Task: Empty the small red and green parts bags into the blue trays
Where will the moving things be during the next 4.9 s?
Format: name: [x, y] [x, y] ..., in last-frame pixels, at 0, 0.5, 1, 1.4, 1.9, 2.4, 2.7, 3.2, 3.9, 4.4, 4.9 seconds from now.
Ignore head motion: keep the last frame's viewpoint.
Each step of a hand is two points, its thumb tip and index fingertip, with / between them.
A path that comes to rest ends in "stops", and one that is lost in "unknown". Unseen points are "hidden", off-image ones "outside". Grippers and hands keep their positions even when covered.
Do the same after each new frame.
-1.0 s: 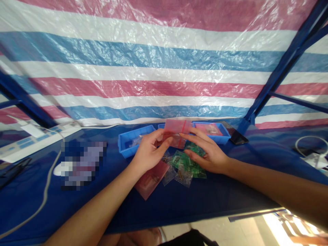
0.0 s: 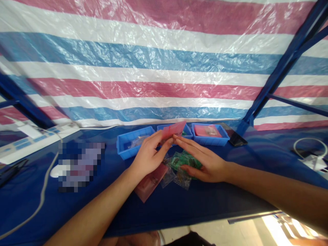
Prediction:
pink zip bag of parts: [173, 131] [176, 132] [178, 137] [202, 112] [214, 111] [212, 117] [209, 125] [210, 132] stops
small green parts bag: hidden hidden hidden hidden hidden hidden hidden hidden [190, 150] [177, 145] [176, 143]
left hand: [173, 143]/[177, 135] [172, 142]/[176, 134] [172, 142]/[176, 140] [168, 140]/[172, 135] [168, 143]/[172, 140] [167, 144]/[172, 141] [168, 145]/[172, 142] [167, 145]/[173, 142] [170, 149]/[174, 146] [176, 149]/[179, 129] [178, 148]/[177, 128]
right hand: [185, 169]/[178, 143] [189, 151]/[183, 135] [188, 154]/[179, 142] [205, 118]/[205, 112] [213, 112]/[215, 98] [213, 115]/[212, 106] [213, 124]/[209, 120] [218, 126]/[215, 128] [187, 161]/[178, 151] [180, 156]/[176, 141] [181, 151]/[180, 142]

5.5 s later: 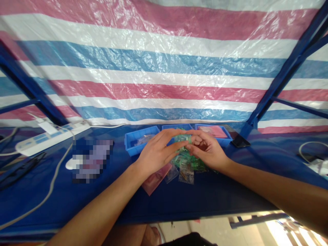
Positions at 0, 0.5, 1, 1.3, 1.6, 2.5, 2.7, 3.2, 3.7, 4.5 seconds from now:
pink zip bag of parts: [155, 179] [155, 179] [155, 179] [155, 179] [155, 179] [155, 179] [155, 179] [155, 179] [155, 179] [172, 163]
small green parts bag: [183, 139] [184, 141] [187, 142] [182, 138] [185, 138] [184, 139] [183, 136] [170, 130] [176, 132] [176, 132]
left hand: [181, 150]/[188, 144] [185, 151]/[188, 133] [181, 148]/[186, 141] [182, 141]/[182, 127] [186, 151]/[186, 129] [180, 145]/[188, 138] [178, 142]/[183, 132] [167, 133]/[170, 129] [168, 141]/[177, 135] [163, 126]/[168, 128]
right hand: [188, 147]/[185, 135] [189, 143]/[195, 151] [191, 138]/[193, 140] [188, 148]/[187, 135] [190, 141]/[190, 130] [192, 137]/[193, 145] [193, 137]/[191, 138] [187, 151]/[184, 150] [184, 160]/[180, 159] [184, 162]/[180, 154]

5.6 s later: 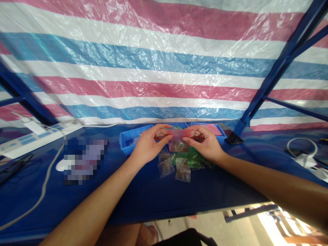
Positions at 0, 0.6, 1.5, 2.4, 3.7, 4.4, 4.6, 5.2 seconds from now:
pink zip bag of parts: [179, 140] [183, 136] [183, 134] [179, 137] stops
left hand: [174, 137]/[172, 129] [183, 152]/[182, 139] [177, 140]/[178, 132] [173, 134]/[176, 136] [175, 137]/[177, 136] [176, 139]/[179, 137] [177, 141]/[180, 134] [179, 144]/[177, 128]
right hand: [184, 140]/[186, 133] [185, 142]/[186, 139] [187, 137]/[191, 135] [183, 144]/[182, 136] [183, 142]/[186, 137] [187, 139]/[186, 130] [184, 142]/[187, 127] [183, 140]/[185, 138]

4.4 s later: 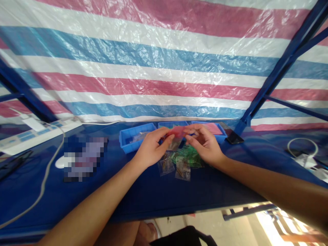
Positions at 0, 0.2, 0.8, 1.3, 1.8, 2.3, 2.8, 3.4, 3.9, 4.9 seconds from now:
pink zip bag of parts: [177, 136] [180, 139] [179, 137] [184, 136] [211, 118] [199, 127] [207, 128] stops
small clear parts bag: [166, 165] [166, 165] [166, 165] [166, 165] [166, 165] [166, 165] [166, 165] [166, 165] [169, 160] [178, 142]
left hand: [177, 137]/[180, 135] [178, 139]/[180, 132] [179, 142]/[177, 127] [180, 143]/[179, 127] [178, 141]/[179, 129] [179, 143]/[181, 138] [174, 137]/[174, 123] [170, 135]/[167, 116] [171, 135]/[171, 120] [179, 142]/[179, 129]
right hand: [188, 138]/[187, 128] [185, 140]/[187, 125] [184, 138]/[186, 136] [184, 137]/[185, 133] [210, 117]/[206, 114] [195, 129]/[199, 126] [185, 151]/[179, 144] [176, 175]/[166, 168] [176, 167]/[169, 167] [182, 145]/[182, 135]

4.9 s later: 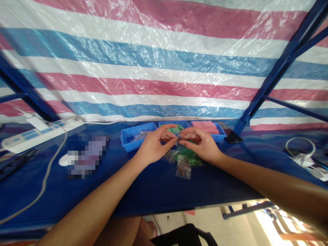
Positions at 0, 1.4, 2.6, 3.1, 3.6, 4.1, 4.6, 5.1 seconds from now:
small clear parts bag: [178, 141] [181, 137] [144, 131] [143, 132] stops
small clear parts bag: [171, 156] [171, 156] [171, 156] [169, 156] [179, 139] stops
left hand: [179, 141]/[179, 128] [177, 140]/[181, 137] [146, 126]/[146, 126] [153, 124]/[149, 125] [165, 139]/[180, 132] [175, 140]/[179, 136] [179, 146]/[186, 136] [177, 142]/[182, 136]
right hand: [181, 144]/[182, 135] [184, 137]/[181, 137] [182, 148]/[181, 149] [177, 167]/[170, 161] [183, 141]/[180, 138] [185, 137]/[180, 134] [184, 138]/[184, 133] [183, 142]/[181, 139]

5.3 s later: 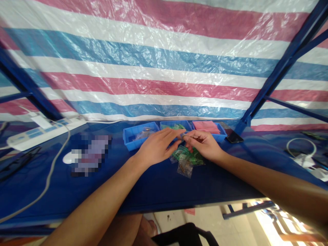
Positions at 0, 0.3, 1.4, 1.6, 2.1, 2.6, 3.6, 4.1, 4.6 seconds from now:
small clear parts bag: [182, 137] [184, 137] [185, 133] [183, 138] [148, 128] [147, 129] [145, 133] stops
small green parts bag: hidden hidden hidden hidden [187, 151] [187, 148] [183, 146] [182, 134] [183, 139]
left hand: [179, 144]/[186, 133] [179, 145]/[189, 137] [181, 143]/[186, 131] [181, 142]/[185, 137] [151, 123]/[156, 120] [163, 131]/[168, 130] [181, 150]/[183, 138] [179, 139]/[179, 129] [179, 142]/[183, 138]
right hand: [185, 139]/[185, 141] [187, 137]/[189, 142] [186, 135]/[187, 140] [186, 136]/[184, 138] [184, 140]/[182, 139] [180, 156]/[178, 146] [184, 142]/[184, 138] [184, 141]/[186, 132] [187, 137]/[183, 128]

